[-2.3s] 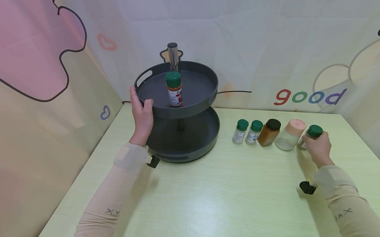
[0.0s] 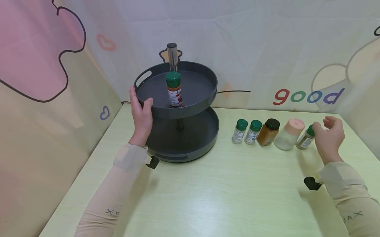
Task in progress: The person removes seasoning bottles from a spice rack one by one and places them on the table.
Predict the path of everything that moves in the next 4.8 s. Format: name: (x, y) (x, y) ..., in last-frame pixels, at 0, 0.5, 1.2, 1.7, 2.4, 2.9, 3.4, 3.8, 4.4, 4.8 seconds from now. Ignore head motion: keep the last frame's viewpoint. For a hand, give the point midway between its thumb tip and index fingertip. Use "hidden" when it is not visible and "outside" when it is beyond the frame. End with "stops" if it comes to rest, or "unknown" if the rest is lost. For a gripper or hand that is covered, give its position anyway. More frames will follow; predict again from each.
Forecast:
right hand: (314, 118) (309, 115) (295, 109) (281, 106) (265, 107) (258, 105) (250, 101) (241, 97) (229, 93) (218, 93)

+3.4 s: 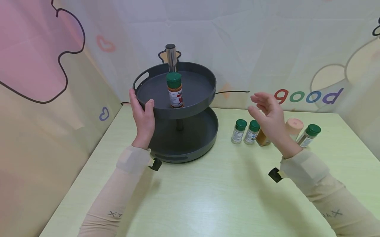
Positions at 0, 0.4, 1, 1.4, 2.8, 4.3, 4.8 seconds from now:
right hand: (249, 101) (241, 97) (228, 94) (218, 93) (191, 90) (176, 91) (175, 91)

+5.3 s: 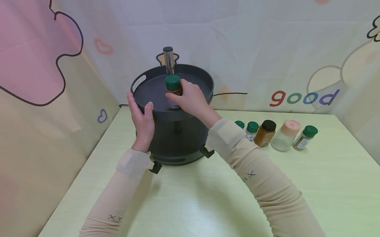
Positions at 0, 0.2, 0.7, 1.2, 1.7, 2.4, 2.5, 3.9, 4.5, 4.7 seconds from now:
green-capped bottle of red seasoning: (174, 92) (174, 92) (178, 89) (181, 86) (185, 84) (197, 79) (199, 79) (242, 81) (247, 90) (246, 93)
right hand: (174, 94) (174, 93) (177, 87) (180, 84) (183, 81) (195, 76) (196, 76) (240, 76) (244, 85) (242, 88)

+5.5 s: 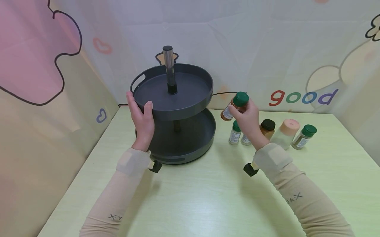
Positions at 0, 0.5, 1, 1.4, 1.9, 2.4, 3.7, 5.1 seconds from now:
green-capped bottle of red seasoning: (234, 107) (229, 112) (226, 117) (224, 121) (222, 125) (222, 128) (221, 130) (221, 131)
right hand: (230, 104) (225, 110) (223, 115) (221, 119) (220, 123) (219, 126) (219, 127) (221, 122)

